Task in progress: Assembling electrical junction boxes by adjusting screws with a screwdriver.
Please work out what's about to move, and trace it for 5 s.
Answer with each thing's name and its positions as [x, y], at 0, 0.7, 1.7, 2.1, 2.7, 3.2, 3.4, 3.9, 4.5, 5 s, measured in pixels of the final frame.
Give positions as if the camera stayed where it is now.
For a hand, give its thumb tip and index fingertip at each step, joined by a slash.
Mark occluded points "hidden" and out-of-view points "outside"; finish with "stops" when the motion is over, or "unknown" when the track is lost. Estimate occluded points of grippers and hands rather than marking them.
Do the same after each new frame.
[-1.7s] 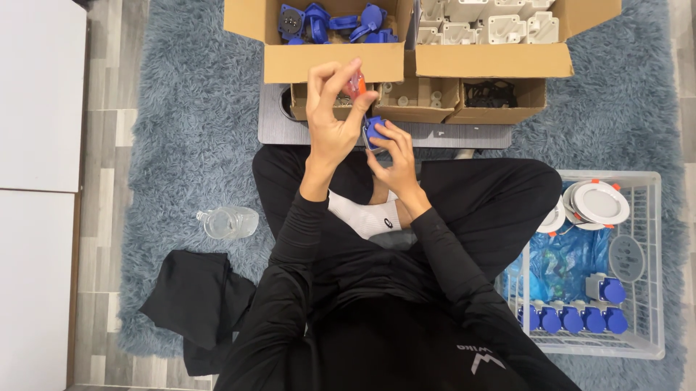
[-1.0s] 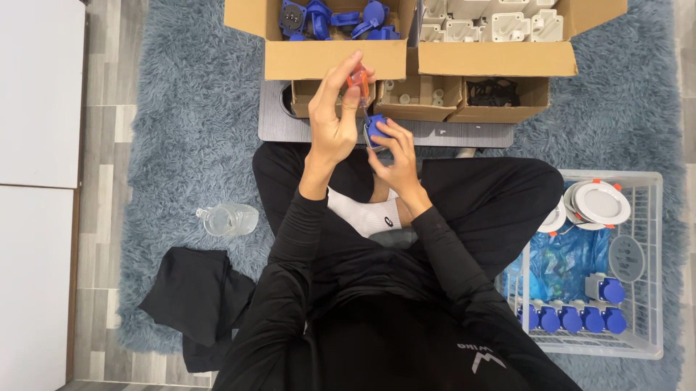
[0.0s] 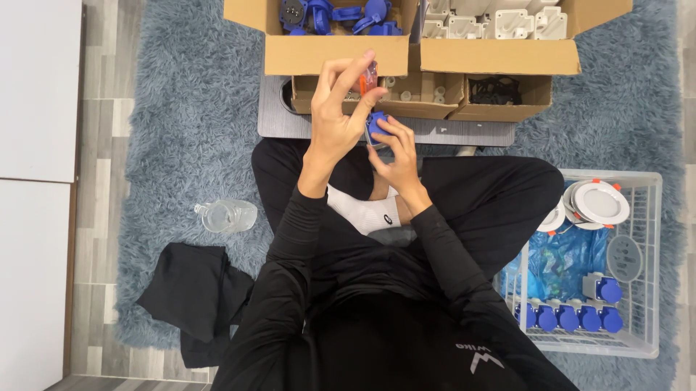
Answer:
orange-handled screwdriver: [369, 83] [373, 83] [328, 76] [329, 82] [283, 97] [283, 99] [282, 99] [280, 108] [303, 119] [307, 123]
small metal screw: hidden hidden hidden hidden [351, 87] [358, 88] [357, 89] [368, 100] [387, 123] [389, 136]
left hand: [386, 93]/[373, 56] [381, 98]/[377, 49] [340, 84]/[310, 56] [341, 89]/[311, 62] [283, 95]/[217, 93] [279, 95]/[212, 96] [281, 96]/[214, 94] [268, 105]/[202, 104] [293, 115]/[231, 107] [298, 120]/[235, 107]
right hand: [370, 147]/[373, 135] [369, 148]/[372, 136] [369, 149]/[372, 138] [368, 149]/[372, 139] [371, 144]/[376, 129] [358, 95]/[356, 80] [360, 92]/[354, 84] [369, 99]/[368, 88] [392, 128]/[395, 114] [383, 147]/[391, 117]

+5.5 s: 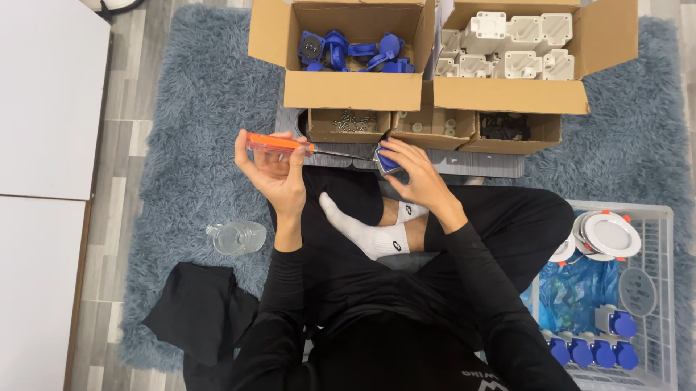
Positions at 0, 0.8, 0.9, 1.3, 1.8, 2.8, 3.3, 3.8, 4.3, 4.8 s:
orange-handled screwdriver: [303, 148] [327, 147] [327, 142] [344, 135] [388, 136] [390, 143] stops
left hand: [303, 147]/[240, 131] [335, 151]/[284, 121] [338, 149]/[287, 119] [358, 143]/[317, 111] [408, 157]/[392, 115] [393, 146]/[402, 120] [395, 152]/[396, 123] [400, 154]/[399, 127] [401, 157]/[396, 127] [395, 157]/[401, 128]
right hand: [385, 176]/[378, 152] [386, 172]/[388, 151] [388, 171]/[390, 150] [387, 171]/[388, 145] [393, 171]/[390, 152] stops

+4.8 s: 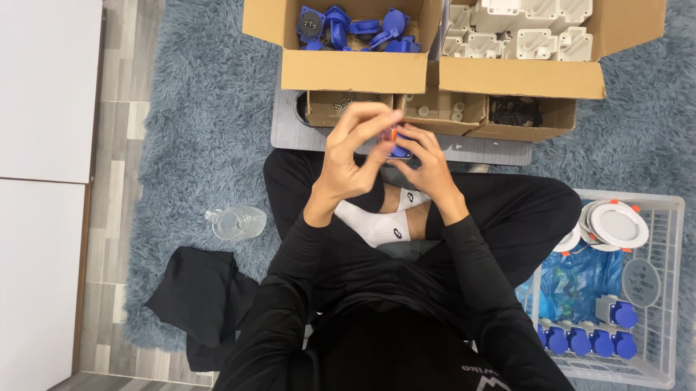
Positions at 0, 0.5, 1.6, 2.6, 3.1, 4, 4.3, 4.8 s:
left hand: [396, 143]/[402, 112] [383, 134]/[399, 110] [385, 136]/[400, 109] [381, 135]/[399, 109] [380, 134]/[398, 106] [383, 134]/[397, 104] [391, 138]/[393, 105] [391, 140]/[398, 109]

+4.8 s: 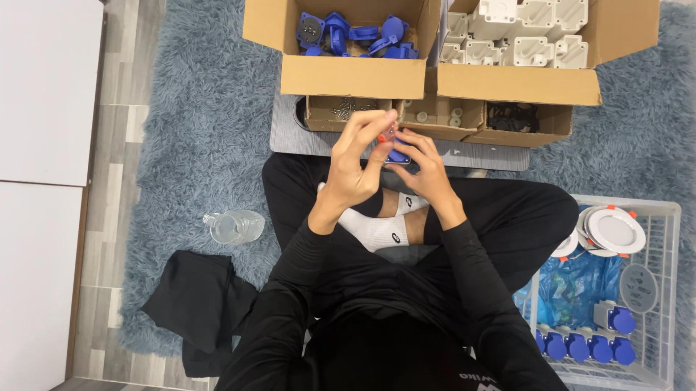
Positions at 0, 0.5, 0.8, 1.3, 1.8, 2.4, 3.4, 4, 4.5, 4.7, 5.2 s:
orange-handled screwdriver: [387, 135] [386, 134] [388, 138] [388, 137] [389, 138] [388, 139] [388, 132] [379, 237] [383, 273] [379, 277] [379, 277]
white junction box with blue socket cover: [397, 151] [397, 151] [398, 151] [398, 151] [398, 151] [398, 151] [398, 152] [396, 152] [399, 146] [405, 152] [398, 209]
left hand: [392, 144]/[399, 114] [389, 141]/[398, 114] [401, 146]/[397, 116] [397, 143]/[396, 113] [403, 146]/[396, 114] [398, 147]/[392, 115] [397, 142]/[389, 104] [404, 246]/[420, 220] [405, 286]/[420, 271] [405, 267]/[415, 255] [374, 193]/[389, 194]
right hand: [384, 163]/[390, 144] [384, 163]/[390, 144] [386, 163]/[392, 147] [385, 162]/[391, 145] [385, 163]/[392, 147] [385, 163]/[390, 146] [388, 162]/[394, 146] [383, 166]/[389, 144] [379, 158]/[408, 127] [389, 164]/[417, 130] [393, 228]/[402, 192]

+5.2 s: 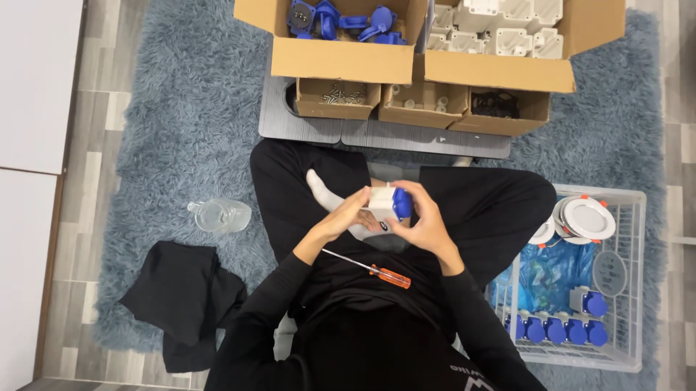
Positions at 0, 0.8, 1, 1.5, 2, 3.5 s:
left hand: [366, 188]/[380, 190] [394, 223]/[392, 188] [388, 201]/[393, 192] [394, 222]/[393, 190] [382, 199]/[390, 195] [395, 229]/[395, 195]
right hand: [385, 221]/[394, 186] [401, 217]/[406, 194] [394, 227]/[403, 194] [411, 205]/[405, 190] [392, 228]/[397, 198] [407, 212]/[406, 194]

